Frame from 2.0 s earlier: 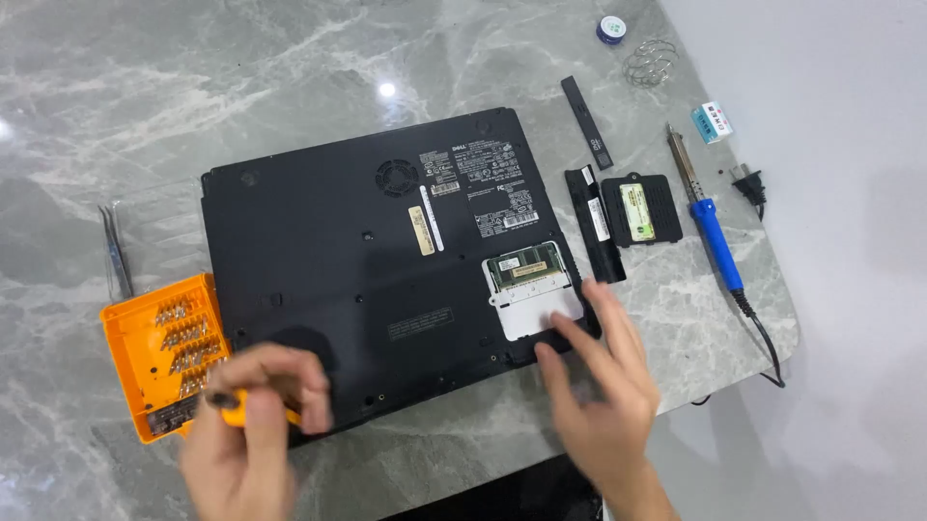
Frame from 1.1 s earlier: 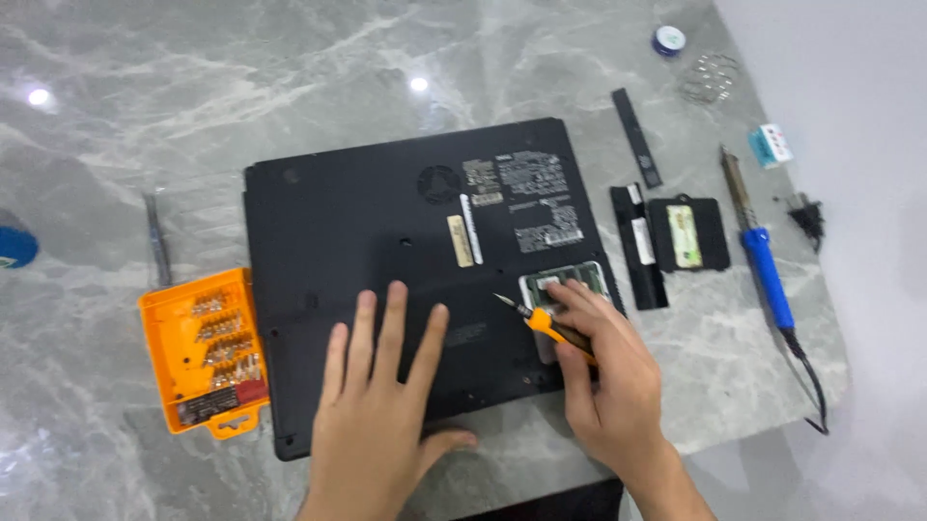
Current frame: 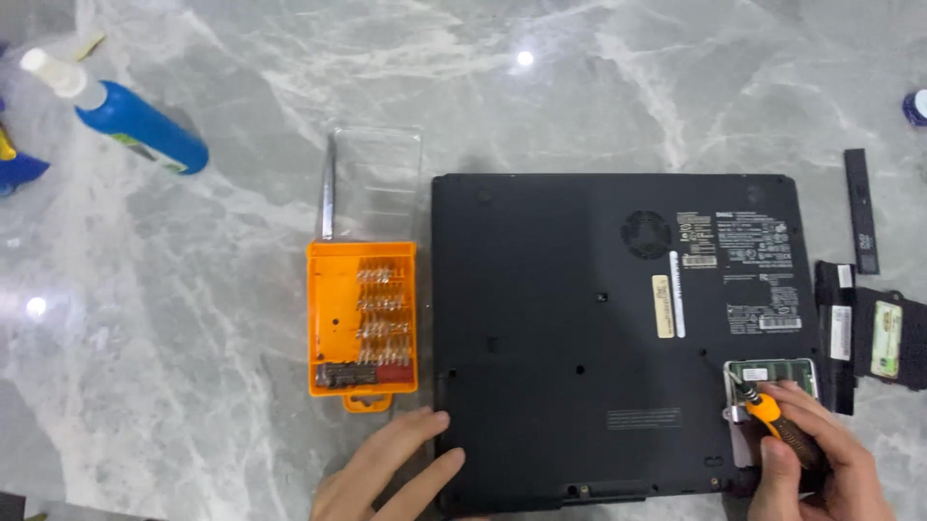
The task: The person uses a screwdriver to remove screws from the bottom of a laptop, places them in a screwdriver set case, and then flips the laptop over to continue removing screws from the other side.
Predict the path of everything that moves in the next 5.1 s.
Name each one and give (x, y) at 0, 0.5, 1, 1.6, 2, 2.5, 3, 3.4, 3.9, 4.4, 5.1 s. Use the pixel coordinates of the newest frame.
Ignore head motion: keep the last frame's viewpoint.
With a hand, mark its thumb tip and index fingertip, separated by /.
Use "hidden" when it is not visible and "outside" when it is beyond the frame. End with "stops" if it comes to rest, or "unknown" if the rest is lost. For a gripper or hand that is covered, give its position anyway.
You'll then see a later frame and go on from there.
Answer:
orange and black screwdriver: (779, 426) (773, 428) (782, 406) (556, 508) (514, 498) hidden hidden hidden hidden (377, 461) (257, 473)
small metal screwdriver bit: (733, 376) (733, 377) (733, 350) (474, 496) hidden hidden hidden hidden hidden (477, 508) (522, 486)
left hand: (484, 505)/(470, 448) (476, 515)/(440, 435) (487, 506)/(450, 428) (472, 506)/(446, 429) (474, 506)/(447, 432) (461, 505)/(446, 450) (424, 493)/outside (450, 489)/(446, 501) (447, 495)/outside (416, 483)/(425, 458) (314, 476)/(316, 463)
right hand: (783, 423)/(782, 400) (772, 435)/(786, 407) (783, 414)/(801, 393) outside/(542, 493) (473, 494)/(542, 502) (431, 511)/(423, 487) (439, 515)/(458, 487) (443, 506)/(435, 498) (470, 516)/(441, 514) (551, 503)/(506, 484) (521, 499)/(525, 496)

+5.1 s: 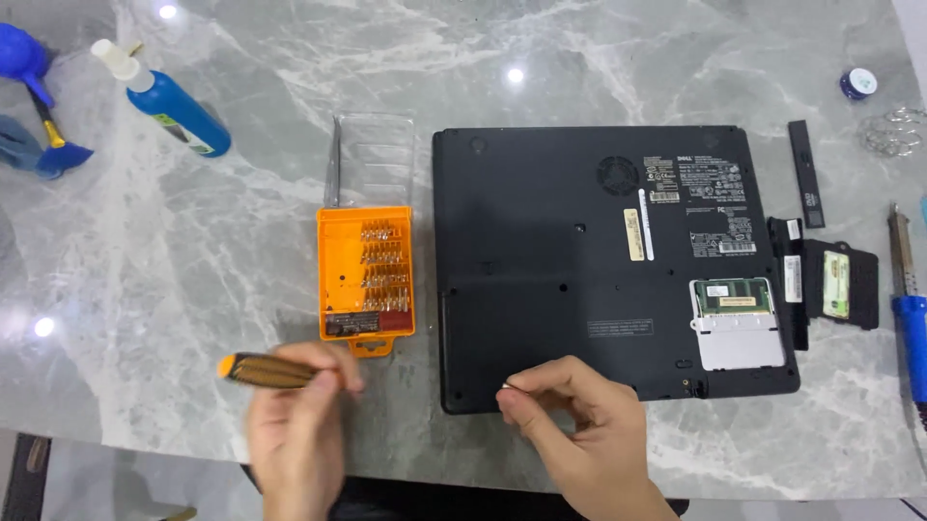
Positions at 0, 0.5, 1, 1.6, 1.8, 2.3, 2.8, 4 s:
orange and black screwdriver: (281, 372) (332, 336) (337, 350) (339, 349) (342, 348) (339, 346) (337, 346) (557, 503)
small metal screwdriver bit: (507, 386) (487, 349) (482, 318) (390, 231) (391, 230) hidden hidden hidden
left hand: (328, 378)/(329, 368) (353, 316)/(323, 279) (350, 322)/(333, 302) (350, 322)/(336, 301) (350, 322)/(337, 301) (350, 318)/(335, 299) (349, 319)/(336, 298) (644, 446)/(634, 419)
right hand: (506, 397)/(509, 395) (486, 359)/(483, 353) (490, 326)/(477, 314) (399, 235)/(398, 225) (396, 234)/(394, 226) (421, 248)/(412, 234) (415, 275)/(413, 272) (650, 432)/(667, 391)

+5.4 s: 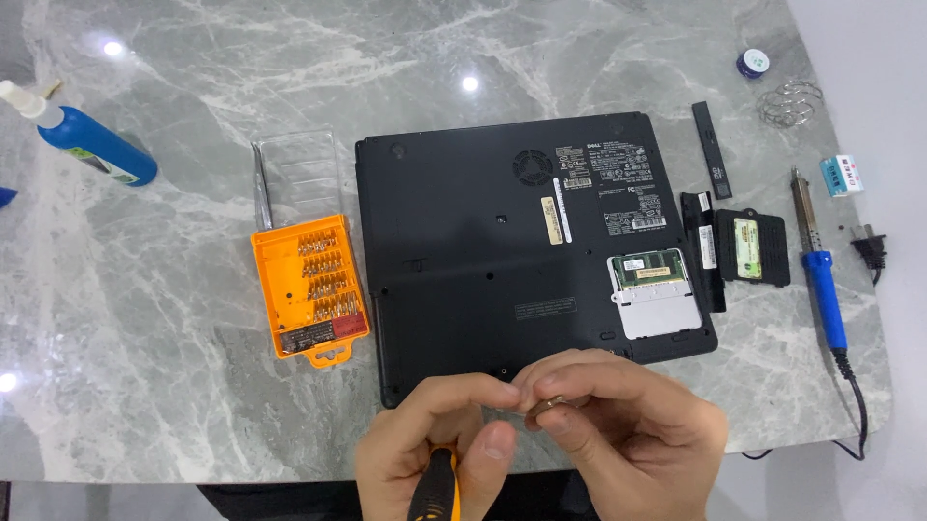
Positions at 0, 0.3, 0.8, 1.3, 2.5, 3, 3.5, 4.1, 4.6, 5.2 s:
orange and black screwdriver: (437, 486) (361, 447) (391, 423) (426, 445) (562, 351) (554, 347) (527, 350) (435, 366) (374, 387) hidden
small metal screwdriver bit: (549, 404) (529, 396) (482, 419) hidden (491, 342) (480, 355) (450, 380) hidden hidden hidden
left hand: (514, 422)/(517, 398) (353, 398)/(458, 335) (370, 370)/(473, 320) (477, 387)/(525, 348) (522, 372)/(512, 311) (477, 364)/(485, 346) (326, 373)/(345, 358) (413, 409)/(390, 345) (402, 405)/(390, 366) (405, 415)/(390, 371)
right hand: (536, 403)/(539, 387) (537, 390)/(536, 375) (487, 411)/(492, 405) (495, 435)/(476, 426) (589, 354)/(562, 336) (578, 338)/(550, 331) (535, 335)/(515, 339) (416, 378)/(417, 357) (369, 409)/(347, 394) (352, 407)/(381, 401)

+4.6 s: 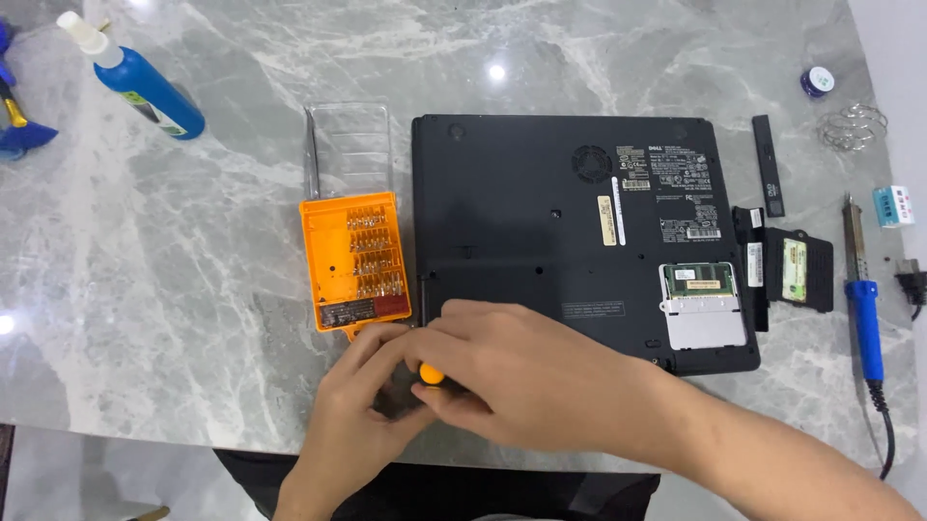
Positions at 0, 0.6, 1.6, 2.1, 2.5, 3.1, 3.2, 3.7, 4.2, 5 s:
orange and black screwdriver: (432, 372) hidden hidden hidden hidden hidden hidden (417, 379) (408, 399) hidden
left hand: (443, 391)/(435, 351) (450, 402)/(436, 356) (438, 392)/(441, 385) (441, 390)/(437, 396) (434, 374)/(431, 385) (445, 383)/(434, 385) (426, 372)/(408, 408) (445, 387)/(435, 370) (415, 392)/(425, 388) (445, 377)/(436, 370)
right hand: (426, 393)/(403, 375) (408, 389)/(435, 387) (421, 394)/(414, 401) (431, 400)/(422, 398) (442, 370)/(448, 383) (425, 387)/(429, 372) (434, 378)/(437, 393) (422, 399)/(427, 370) (397, 461)/(430, 390) (400, 384)/(433, 380)

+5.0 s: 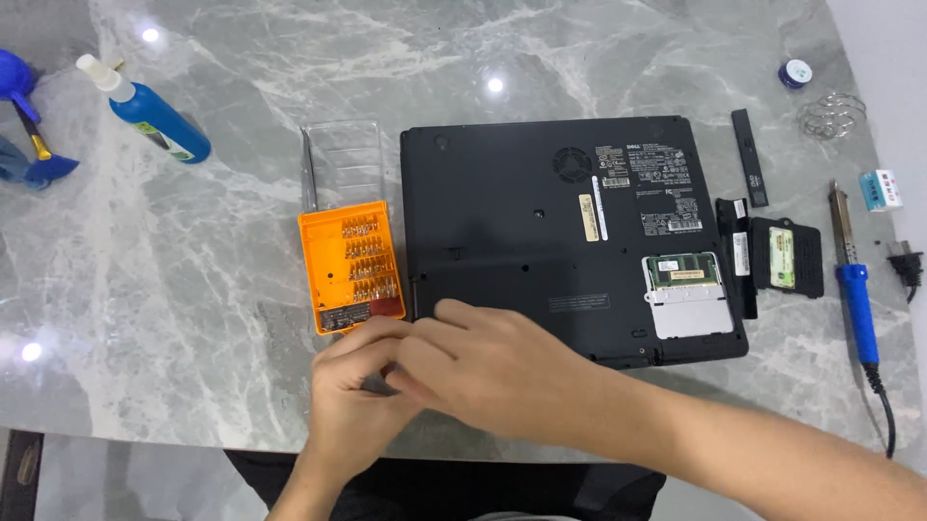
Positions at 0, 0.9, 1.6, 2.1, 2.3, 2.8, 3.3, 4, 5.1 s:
orange and black screwdriver: hidden (408, 368) (379, 354) (433, 387) (423, 385) (418, 372) (406, 389) hidden (434, 366)
left hand: (438, 370)/(429, 363) (457, 394)/(439, 361) (416, 372)/(410, 359) (455, 387)/(441, 371) (448, 377)/(422, 381) (462, 349)/(414, 374) (425, 377)/(422, 389) (438, 405)/(417, 409) (445, 366)/(433, 370)
right hand: (392, 373)/(423, 369) (530, 297)/(515, 262) (532, 299)/(513, 268) (528, 300)/(515, 270) (532, 299)/(516, 271) (530, 297)/(520, 283) (405, 394)/(410, 363) (408, 405)/(390, 385) (427, 368)/(420, 328)

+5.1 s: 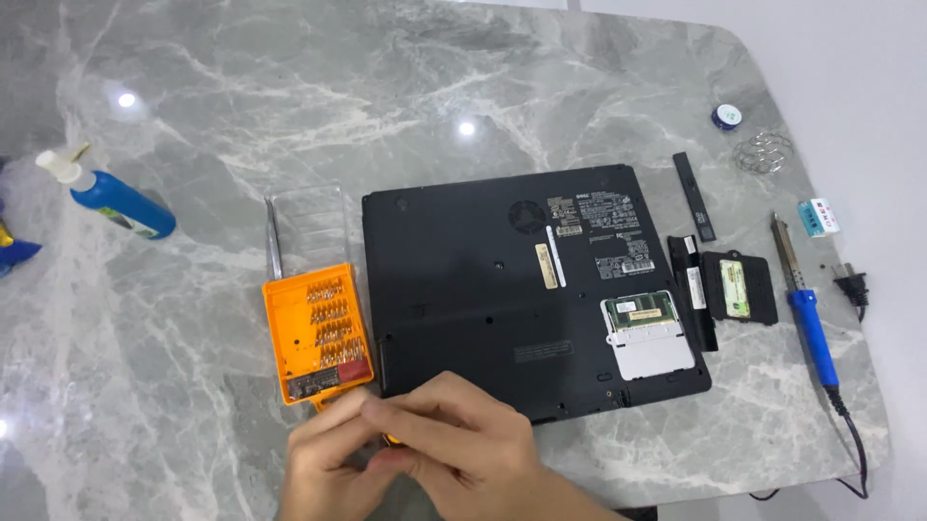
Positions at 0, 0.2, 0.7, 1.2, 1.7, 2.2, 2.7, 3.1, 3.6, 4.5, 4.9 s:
orange and black screwdriver: (394, 437) (396, 440) (400, 448) (370, 432) (344, 418) (320, 405) (225, 427) (220, 409) (226, 406) (240, 407) (242, 406)
small metal screwdriver bit: hidden hidden hidden hidden hidden (405, 412) (424, 396) (348, 318) (331, 327) (340, 325) hidden
left hand: (409, 433)/(399, 436) (420, 454)/(399, 450) (407, 456)/(416, 435) (404, 443)/(414, 427) (412, 445)/(417, 438) (347, 397)/(374, 394) (271, 405)/(295, 390) (252, 374)/(256, 354) (257, 372)/(264, 350) (268, 373)/(278, 352) (273, 371)/(280, 350)
right hand: (382, 444)/(371, 405) (390, 464)/(361, 441) (395, 454)/(385, 413) (366, 451)/(357, 423) (386, 464)/(341, 453) (449, 413)/(428, 388) (428, 403)/(428, 388) (358, 315)/(359, 312) (339, 323)/(339, 316) (346, 326)/(358, 333) (341, 331)/(346, 323)

